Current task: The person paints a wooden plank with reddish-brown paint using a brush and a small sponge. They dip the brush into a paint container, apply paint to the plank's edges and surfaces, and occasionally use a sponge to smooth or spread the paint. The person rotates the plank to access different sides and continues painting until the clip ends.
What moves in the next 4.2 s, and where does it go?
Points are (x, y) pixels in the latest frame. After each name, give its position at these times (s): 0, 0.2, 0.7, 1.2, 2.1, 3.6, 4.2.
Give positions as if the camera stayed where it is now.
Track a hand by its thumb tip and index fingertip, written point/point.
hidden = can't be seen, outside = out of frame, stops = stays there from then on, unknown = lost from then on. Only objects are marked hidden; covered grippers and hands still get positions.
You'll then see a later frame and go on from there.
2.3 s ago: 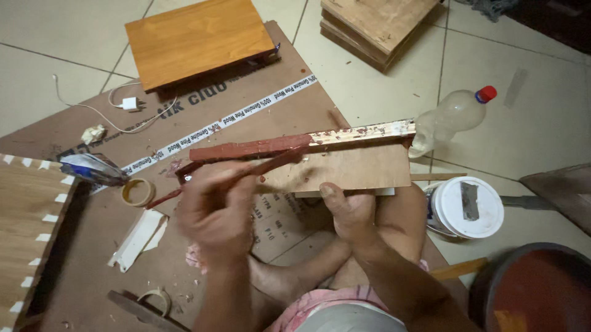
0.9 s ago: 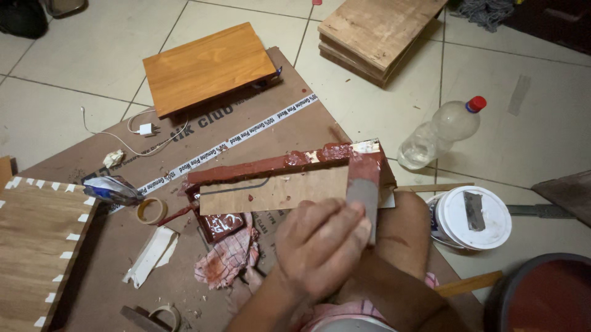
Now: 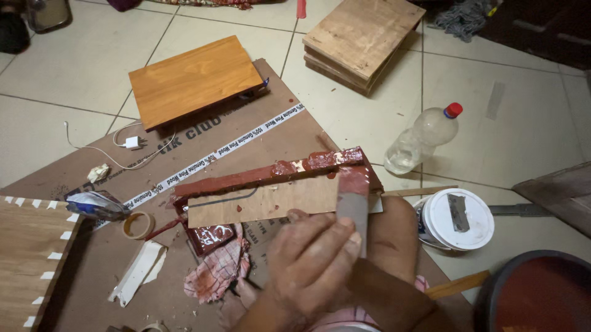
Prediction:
wooden plank assembly with red-painted edge: (275, 194) (274, 195) (275, 197) (278, 197) (273, 199) (284, 196) (268, 210)
flat paint-stained scraper: (353, 203) (309, 187) (312, 201) (285, 207) (339, 209) (201, 225) (132, 239)
left hand: (352, 252)/(351, 233) (315, 223)/(310, 215) (323, 237)/(313, 227) (293, 247)/(287, 230) (340, 259)/(336, 236) (212, 251)/(202, 244) (142, 248)/(134, 249)
right hand: (297, 219)/(301, 202) (298, 218)/(301, 202) (304, 217)/(303, 207) (306, 215)/(311, 198) (305, 224)/(305, 211) (299, 213)/(312, 188) (285, 225)/(303, 185)

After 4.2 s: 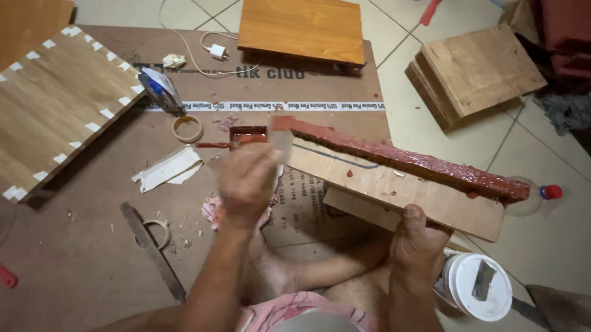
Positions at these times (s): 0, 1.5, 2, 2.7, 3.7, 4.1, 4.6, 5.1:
wooden plank assembly with red-painted edge: (392, 184) (380, 202) (375, 203) (409, 205) (385, 184) stops
flat paint-stained scraper: (281, 140) (284, 138) (345, 153) (454, 170) (308, 145) (295, 155) (311, 165) (315, 157)
left hand: (281, 152)/(280, 150) (268, 127)/(271, 122) (329, 143)/(330, 139) (413, 171)/(417, 149) (287, 154)/(287, 147) (274, 163)/(273, 156) (294, 174)/(294, 164) (298, 167)/(297, 158)
right hand: (412, 206)/(439, 181) (377, 224)/(428, 200) (364, 225)/(395, 207) (382, 211)/(403, 191) (393, 206)/(421, 186) (399, 206)/(417, 189) (401, 209)/(416, 188) (401, 208)/(410, 194)

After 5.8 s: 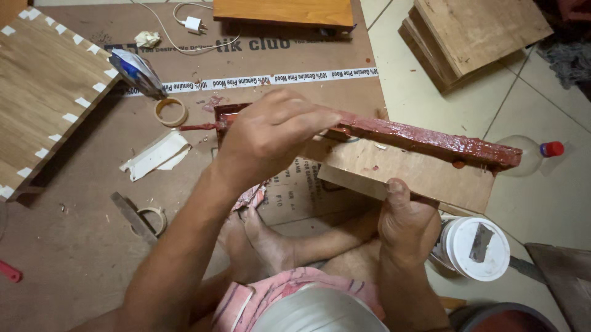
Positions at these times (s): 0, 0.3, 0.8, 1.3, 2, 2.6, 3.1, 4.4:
wooden plank assembly with red-painted edge: (382, 157) (381, 158) (386, 157) (397, 146) (376, 134) (394, 124) (385, 128) (382, 144)
flat paint-stained scraper: (328, 133) (340, 130) (308, 130) (196, 121) (237, 124) (272, 104) (306, 108) (218, 122)
left hand: (325, 134)/(335, 115) (329, 124)/(345, 103) (293, 132)/(300, 127) (196, 130)/(182, 124) (250, 127)/(258, 118) (303, 111)/(294, 107) (335, 113)/(322, 102) (210, 121)/(225, 120)
right hand: (397, 183)/(409, 161) (395, 183)/(411, 160) (400, 185)/(423, 161) (416, 172)/(439, 144) (407, 158)/(420, 138) (456, 146)/(449, 124) (448, 149)/(439, 121) (497, 150)/(477, 134)

